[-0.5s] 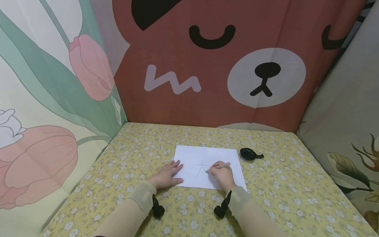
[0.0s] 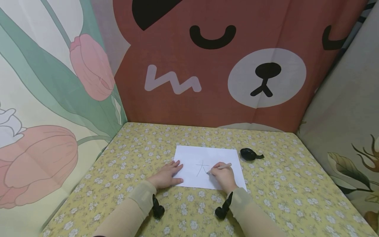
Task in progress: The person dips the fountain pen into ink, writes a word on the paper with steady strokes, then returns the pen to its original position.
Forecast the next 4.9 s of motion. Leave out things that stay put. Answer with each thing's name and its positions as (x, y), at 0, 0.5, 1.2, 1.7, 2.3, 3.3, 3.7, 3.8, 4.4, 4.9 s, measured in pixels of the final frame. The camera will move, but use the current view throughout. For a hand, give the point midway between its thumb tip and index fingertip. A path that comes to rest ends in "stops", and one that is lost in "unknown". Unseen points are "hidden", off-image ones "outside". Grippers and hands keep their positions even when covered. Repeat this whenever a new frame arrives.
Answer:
slim beige pen: (219, 169) (220, 169) (221, 170) (222, 171) (224, 170) (223, 168) (222, 168) (222, 167) (228, 165) (242, 162)
right hand: (213, 172) (215, 173) (215, 174) (217, 174) (217, 173) (215, 168) (217, 167) (218, 166) (226, 163) (242, 159)

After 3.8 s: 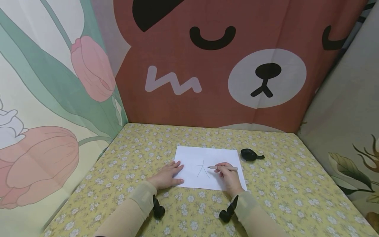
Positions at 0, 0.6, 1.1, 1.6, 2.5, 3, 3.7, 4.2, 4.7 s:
slim beige pen: (223, 168) (229, 166) (243, 162) (259, 160) (268, 161) (269, 162) (264, 164) (262, 165) hidden
right hand: (218, 166) (226, 163) (243, 159) (260, 158) (269, 159) (269, 162) (268, 166) (268, 168) unknown

